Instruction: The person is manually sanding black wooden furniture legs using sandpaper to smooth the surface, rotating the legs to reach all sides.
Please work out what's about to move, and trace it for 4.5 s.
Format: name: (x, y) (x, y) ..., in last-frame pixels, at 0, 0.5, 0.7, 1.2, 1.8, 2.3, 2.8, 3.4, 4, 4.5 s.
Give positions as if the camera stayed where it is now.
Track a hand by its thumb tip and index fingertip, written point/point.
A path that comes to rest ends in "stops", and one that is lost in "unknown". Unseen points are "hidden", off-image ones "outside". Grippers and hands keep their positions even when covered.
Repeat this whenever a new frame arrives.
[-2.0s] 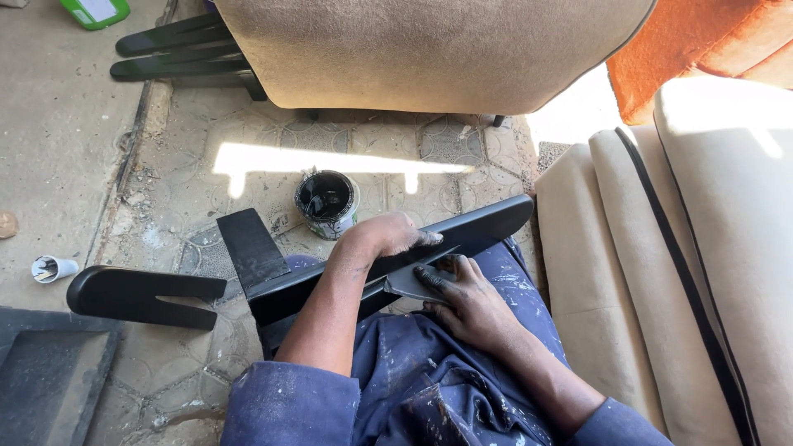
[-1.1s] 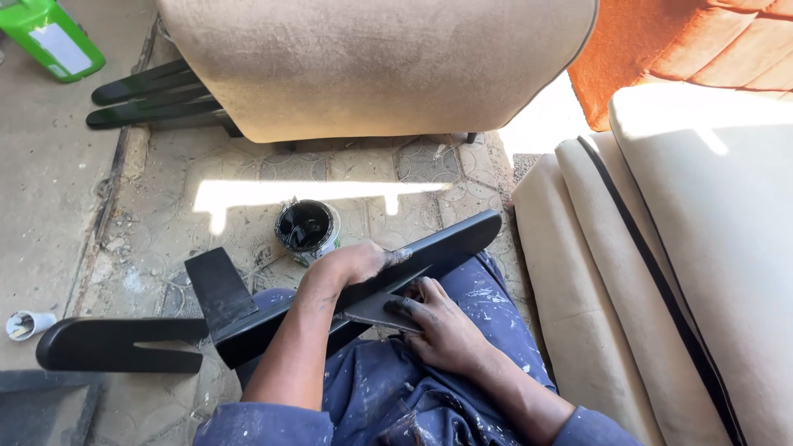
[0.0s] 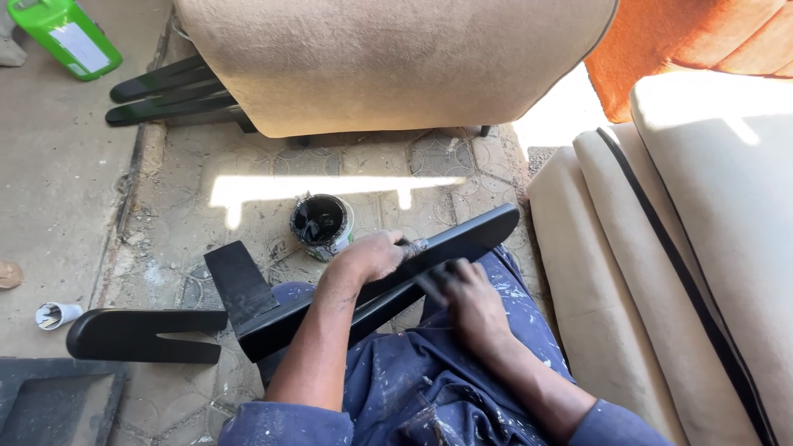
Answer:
left hand: (407, 253)/(407, 247) (416, 250)/(407, 240) (424, 257)/(417, 257) (422, 260)/(412, 257) (424, 257)/(416, 254) (426, 258)/(417, 251) (428, 256)/(412, 252) (434, 260)/(422, 251) (432, 252)/(412, 241) (405, 258)/(405, 229)
right hand: (451, 296)/(442, 289) (430, 294)/(424, 291) (439, 285)/(435, 280) (442, 300)/(431, 286) (441, 296)/(433, 284) (448, 288)/(436, 280) (448, 300)/(428, 280) (450, 295)/(445, 273) (441, 293)/(439, 297) (451, 289)/(438, 269)

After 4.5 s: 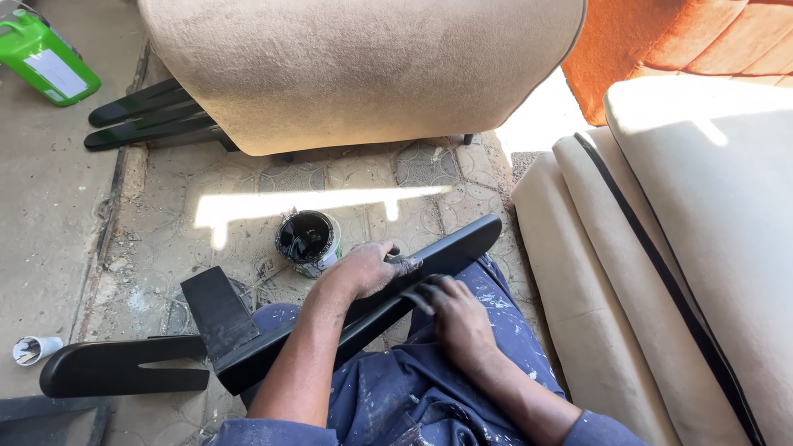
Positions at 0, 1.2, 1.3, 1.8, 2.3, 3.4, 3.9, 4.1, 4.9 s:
dark grey folded sandpaper: (420, 299) (386, 317) (419, 297) (379, 320) (400, 306) (367, 325) (383, 314) (390, 317) (371, 329)
left hand: (389, 274)/(389, 244) (395, 267)/(394, 253) (392, 268)/(398, 262) (385, 260)/(395, 251) (383, 260)/(393, 253) (380, 270)/(380, 277) (382, 272)/(392, 277) (383, 271)/(390, 277) (379, 268)/(387, 270)
right hand: (436, 303)/(423, 284) (408, 324)/(388, 319) (436, 302)/(419, 292) (416, 335)/(394, 325) (426, 315)/(406, 308) (400, 344)/(383, 334) (407, 329)/(392, 313) (409, 349)/(406, 318) (375, 356)/(380, 321)

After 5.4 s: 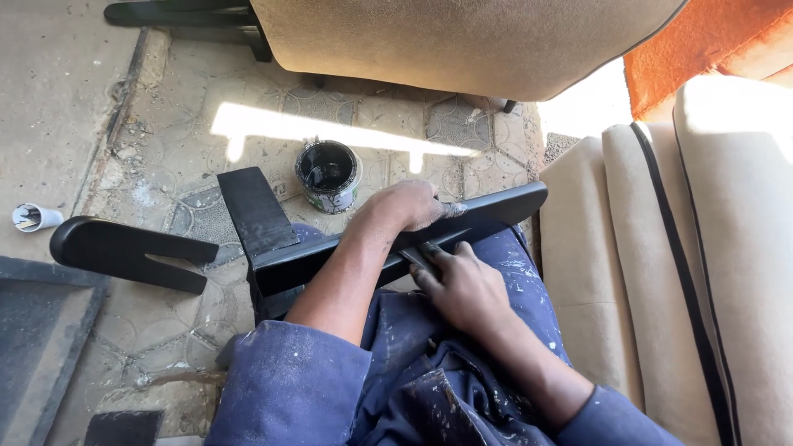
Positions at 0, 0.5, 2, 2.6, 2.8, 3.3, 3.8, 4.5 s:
dark grey folded sandpaper: (420, 259) (419, 261) (400, 277) (385, 297) (423, 264) (447, 251) (442, 265) (449, 258)
left hand: (429, 210)/(434, 212) (430, 212)/(432, 214) (428, 209)/(433, 215) (440, 202)/(434, 213) (442, 206)/(429, 211) (444, 197)/(430, 207) (446, 202)/(427, 212) (458, 204)/(431, 215)
right hand: (420, 277)/(430, 255) (421, 282)/(428, 258) (407, 305)/(415, 293) (379, 316)/(392, 306) (435, 293)/(441, 282) (450, 278)/(459, 259) (445, 292)/(454, 280) (448, 278)/(463, 261)

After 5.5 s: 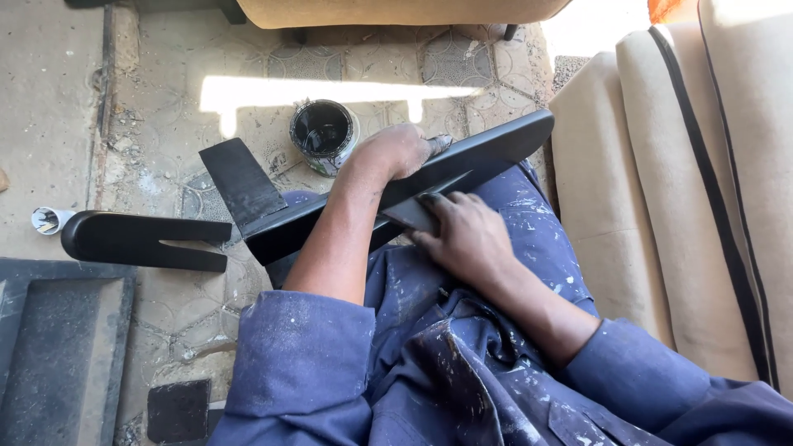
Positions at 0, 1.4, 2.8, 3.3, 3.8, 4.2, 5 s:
black forked wooden furniture leg: (394, 195) (399, 195) (397, 199) (407, 190) (403, 194) (402, 201) (382, 214)
dark grey folded sandpaper: (413, 214) (447, 192) (473, 188) (522, 150) (511, 168) (519, 171) (485, 192)
left hand: (436, 145)/(423, 160) (435, 154)/(425, 165) (418, 161)/(415, 176) (441, 162)/(429, 183) (440, 167)/(431, 170) (436, 177)/(414, 179) (402, 185)/(407, 190)
right hand: (420, 238)/(426, 204) (437, 203)/(451, 206) (480, 208)/(487, 201) (545, 167)/(533, 178) (529, 178)/(531, 160) (534, 171)/(536, 162) (492, 209)/(484, 201)

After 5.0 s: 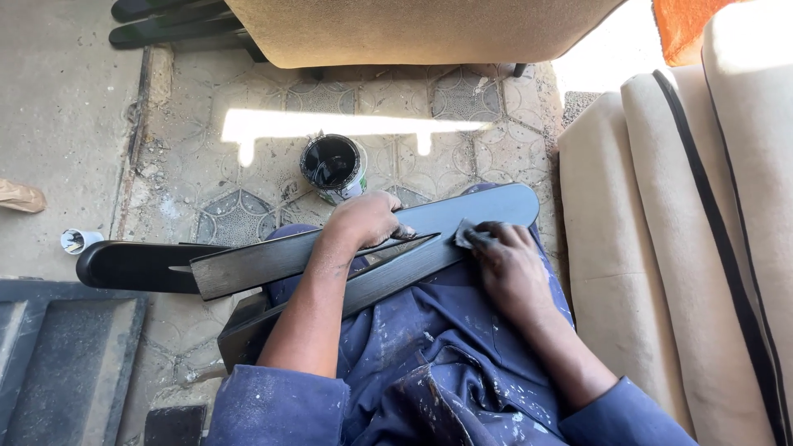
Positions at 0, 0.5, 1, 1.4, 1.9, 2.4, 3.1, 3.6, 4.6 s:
dark grey folded sandpaper: (471, 235) (413, 265) (424, 256) (382, 273) (422, 256) (471, 226) (446, 233) (494, 207) (428, 231)
left hand: (390, 225)/(397, 228) (386, 221)/(400, 228) (386, 222)/(399, 228) (379, 221)/(395, 231) (382, 216)/(391, 213) (404, 285)/(397, 253) (374, 248)/(374, 262) (368, 248)/(373, 249) (372, 277)/(330, 246)
right hand: (477, 253)/(470, 244) (415, 273)/(402, 265) (431, 267)/(419, 253) (393, 282)/(386, 284) (437, 263)/(418, 258) (473, 244)/(462, 223) (436, 265)/(426, 240) (502, 218)/(497, 196) (419, 263)/(423, 212)

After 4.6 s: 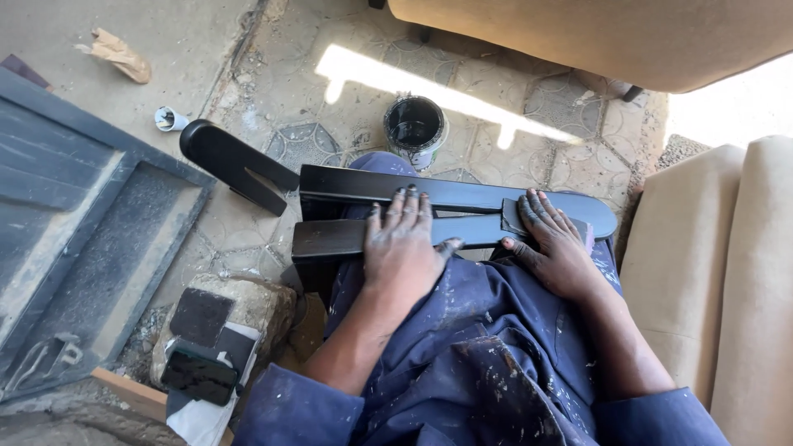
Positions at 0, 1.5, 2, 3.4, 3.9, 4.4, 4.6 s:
black forked wooden furniture leg: (444, 216) (412, 214) (414, 202) (405, 206) (406, 202) (439, 208) (438, 208)
dark grey folded sandpaper: (523, 219) (359, 180) (442, 176) (382, 188) (316, 182) (486, 193) (497, 163)
left hand: (457, 242)/(422, 199) (289, 172)/(303, 163) (310, 185)/(305, 167) (285, 186)/(315, 182) (271, 176)/(312, 185) (358, 192)/(325, 163) (438, 227)/(406, 189)
right hand: (504, 246)/(521, 199) (349, 204)/(349, 164) (434, 195)/(431, 164) (369, 205)/(386, 189) (315, 201)/(324, 171) (515, 206)/(525, 203) (525, 178)/(529, 182)

